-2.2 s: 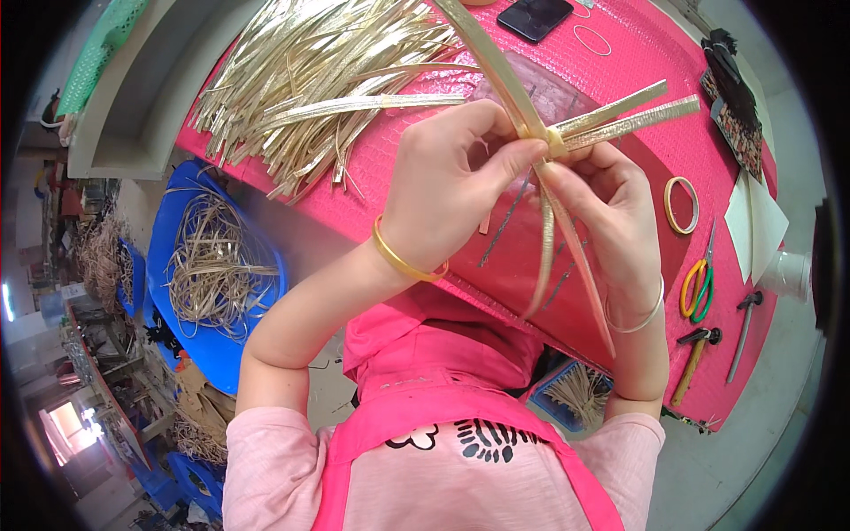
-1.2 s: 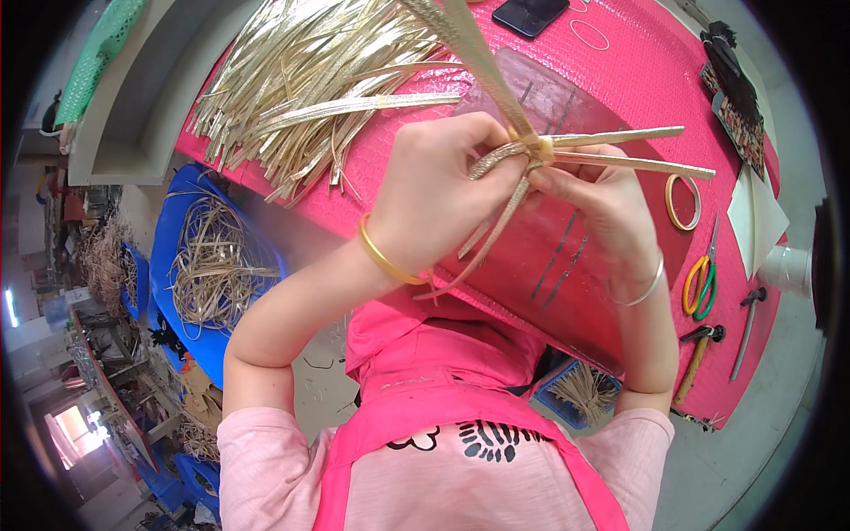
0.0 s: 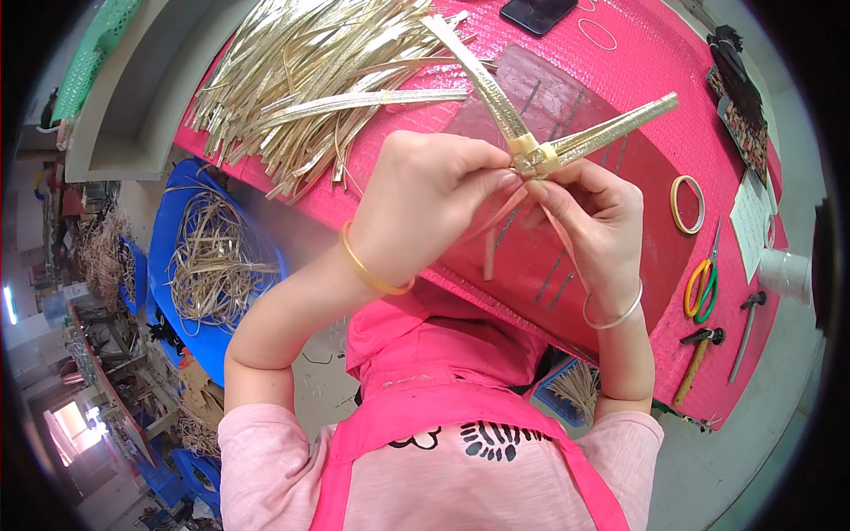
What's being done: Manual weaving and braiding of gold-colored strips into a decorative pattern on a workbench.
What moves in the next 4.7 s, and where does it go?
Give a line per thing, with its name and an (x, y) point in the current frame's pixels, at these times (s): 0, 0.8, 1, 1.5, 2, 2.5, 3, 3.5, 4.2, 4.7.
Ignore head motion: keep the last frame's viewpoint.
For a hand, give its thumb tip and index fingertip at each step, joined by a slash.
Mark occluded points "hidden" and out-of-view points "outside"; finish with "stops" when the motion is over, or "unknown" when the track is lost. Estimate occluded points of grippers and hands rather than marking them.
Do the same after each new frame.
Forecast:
gold strip braid: (533, 162) (546, 156) (548, 165) (529, 156) (536, 164) (547, 161) (555, 159) (563, 173) (535, 157) (542, 159)
left hand: (503, 174)/(501, 154) (537, 182)/(538, 184) (514, 187)/(517, 173) (515, 173)/(514, 175) (500, 176)/(510, 157) (508, 179)/(510, 164) (539, 179)/(538, 168) (525, 192)/(520, 179) (517, 179)/(515, 183) (515, 191)/(516, 174)
right hand: (531, 189)/(529, 180) (557, 179)/(549, 170) (548, 185)/(547, 175) (518, 186)/(519, 168) (534, 192)/(522, 187) (538, 191)/(547, 187) (562, 189)/(560, 175) (551, 191)/(546, 175) (532, 186)/(529, 173) (548, 193)/(536, 187)

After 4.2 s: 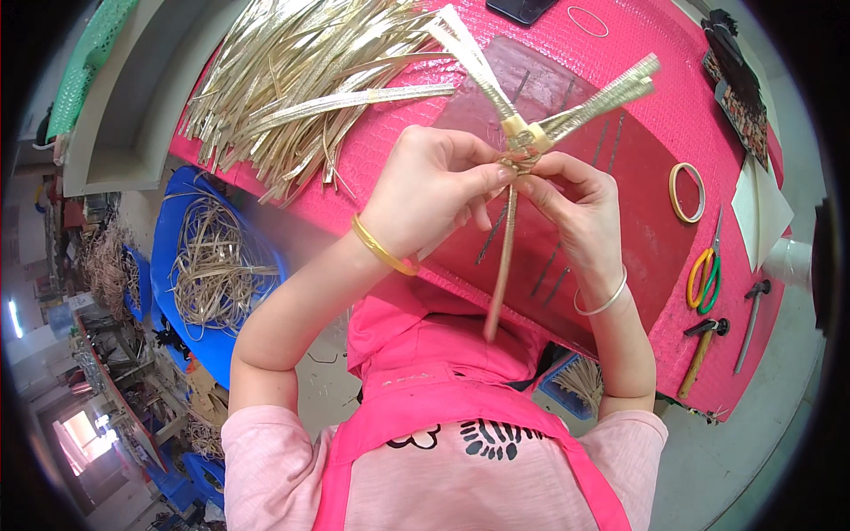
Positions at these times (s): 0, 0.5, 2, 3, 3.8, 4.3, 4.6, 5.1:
gold strip braid: (523, 150) (530, 151) (557, 158) (548, 167) (599, 207) (576, 184) (584, 190) (576, 210)
roll of yellowish tape: (687, 192) (687, 192) (687, 192) (687, 192) (637, 190) (640, 213) (638, 221) (647, 216)
left hand: (505, 173)/(504, 177) (503, 185)/(504, 168) (541, 186)/(535, 188) (538, 198)/(545, 201) (580, 246)/(590, 231) (563, 225)/(581, 208) (565, 229)/(581, 217) (555, 256)/(566, 242)
right hand: (521, 180)/(518, 166) (538, 186)/(526, 181) (570, 154)/(567, 147) (578, 195)/(577, 193) (659, 234)/(654, 219) (628, 264)/(639, 257) (617, 274)/(631, 267) (644, 262)/(652, 255)

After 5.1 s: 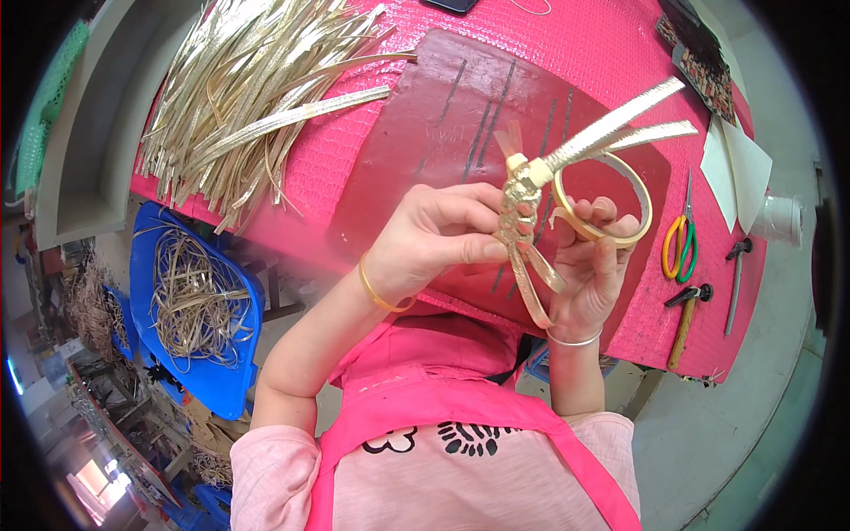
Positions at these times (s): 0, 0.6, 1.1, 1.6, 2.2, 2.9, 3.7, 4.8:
gold strip braid: (521, 202) (528, 213) (480, 153) (477, 149) (476, 159) (522, 226) (448, 161) (426, 155)
roll of yellowish tape: (602, 198) (592, 198) (619, 202) (561, 228) (555, 248) (543, 265) (537, 241) hidden
left hand: (502, 254)/(514, 237) (507, 247)/(512, 239) (477, 207)/(483, 202) (467, 187)/(484, 176) (460, 194)/(477, 183) (468, 216)/(487, 201) (422, 207)/(435, 195) (438, 188)/(449, 181)
right hand: (605, 246)/(614, 237) (535, 228)/(560, 243) (551, 180)/(549, 190) (497, 201)/(497, 205) (488, 206)/(491, 207) (495, 237)/(505, 212) (459, 197)/(479, 197) (559, 191)/(548, 195)

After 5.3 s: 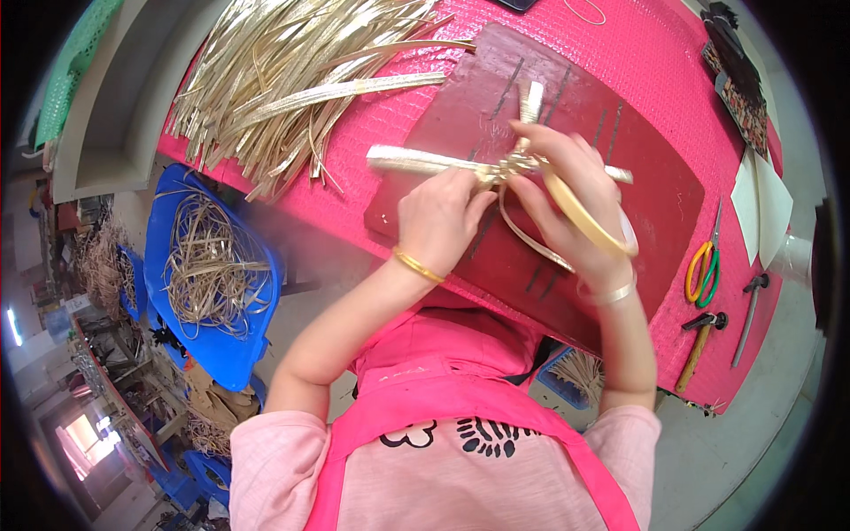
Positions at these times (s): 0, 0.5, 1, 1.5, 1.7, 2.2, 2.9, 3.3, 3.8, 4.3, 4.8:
gold strip braid: (511, 166) (529, 197) (537, 178) (529, 173) (528, 171) (535, 171) (566, 217) (539, 178) (525, 177) (548, 182) (583, 200)
roll of yellowish tape: (591, 216) (592, 171) (597, 268) (580, 259) (576, 245) (592, 271) (585, 278) (573, 274) (566, 236) (595, 266) (609, 273)
left hand: (490, 194)/(470, 191) (504, 205)/(519, 216) (508, 197)/(522, 200) (505, 194)/(520, 188) (505, 200)/(522, 189) (493, 186)/(514, 188) (516, 227)/(521, 191) (502, 193)/(516, 181) (502, 216)/(499, 205) (513, 216)/(522, 185) (560, 232)/(574, 215)
right hand: (530, 167)/(537, 160) (509, 172)/(534, 159) (552, 225)/(536, 191) (522, 207)/(590, 146) (520, 195)/(592, 139) (544, 209)/(591, 190) (526, 217)/(535, 213) (533, 213)/(535, 203) (534, 211)/(528, 193) (521, 205)/(541, 217) (601, 225)/(583, 235)

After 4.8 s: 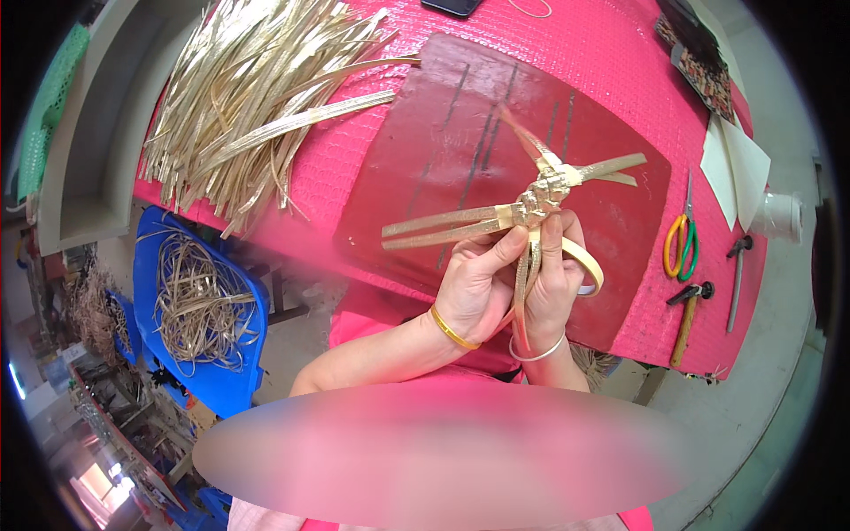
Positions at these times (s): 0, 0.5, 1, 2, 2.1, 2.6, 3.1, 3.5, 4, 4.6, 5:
gold strip braid: (541, 198) (522, 224) (465, 274) (543, 273) (539, 277) (531, 255) (560, 279) (603, 270) (717, 185) (695, 152) (695, 152)
roll of yellowish tape: (576, 265) (650, 181) (619, 187) (619, 187) (619, 187) (619, 187) (619, 187) (619, 187) (619, 187) (624, 179) (618, 184)
scissors with yellow and green handles: (683, 238) (683, 238) (679, 238) (708, 324) stops
hammer with wooden handle: (685, 319) (685, 319) (685, 319) (685, 319) (685, 319) (699, 306) (765, 221) (729, 213) (726, 213) stops
taped pair of gold strips: (309, 117) (309, 117) (309, 117) (309, 117) (309, 117) (309, 117) (309, 117) (309, 117) (309, 117) (311, 117) (394, 157)
left hand: (521, 233)/(534, 214) (492, 256)/(512, 246) (460, 265)/(459, 246) (543, 275)/(543, 265) (539, 278)/(541, 270) (535, 259)/(538, 242) (560, 284)/(564, 268) (595, 272)/(599, 249) (610, 256)/(615, 235) (315, 118)/(319, 108) (400, 172)/(397, 152)
right hand: (562, 219)/(545, 232) (612, 184)/(611, 184) (676, 207)/(690, 199) (749, 196)/(767, 199) (748, 187)/(762, 190) (682, 327)/(699, 313) (754, 227)/(747, 228) (722, 228)/(731, 220) (720, 168)/(709, 157) (591, 190)/(602, 172) (420, 199)/(412, 158)

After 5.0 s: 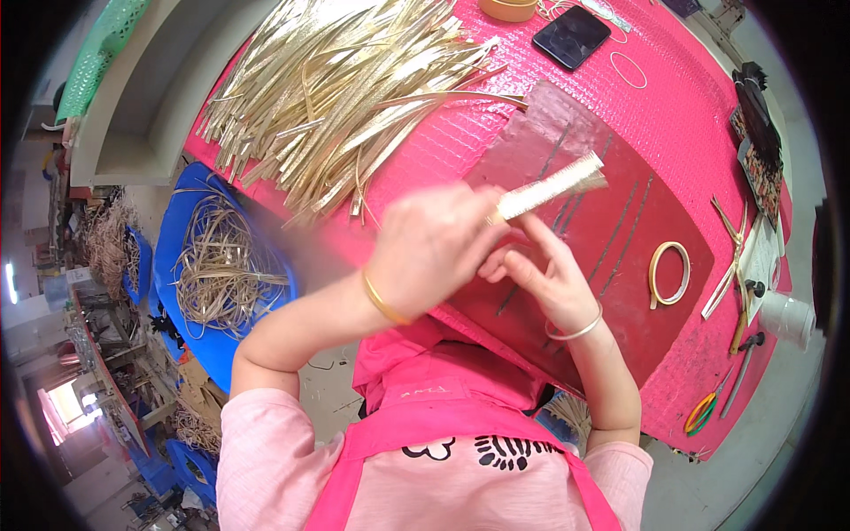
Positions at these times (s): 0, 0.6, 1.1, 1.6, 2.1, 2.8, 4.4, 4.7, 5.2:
taped pair of gold strips: (497, 212) (554, 238) (580, 262) (597, 243) (568, 243) (575, 251) (575, 219) (569, 228) (573, 218)
taped pair of gold strips: hidden (432, 84) (571, 208) (561, 233) (550, 227) (561, 254) (557, 204) (548, 217) (557, 206)
left hand: (491, 223)/(493, 202) (446, 89)/(439, 84) (575, 202)/(571, 179) (565, 229)/(561, 211) (547, 229)/(546, 213) (538, 256)/(558, 234) (559, 216)/(544, 215) (552, 253)/(550, 241) (540, 216)/(539, 204)
right hand: (505, 254)/(500, 207) (555, 230)/(546, 222) (581, 260)/(581, 244) (605, 239)/(603, 232) (575, 248)/(570, 239) (573, 259)/(573, 242) (565, 230)/(562, 215) (562, 241)/(556, 232) (553, 231)/(551, 218)

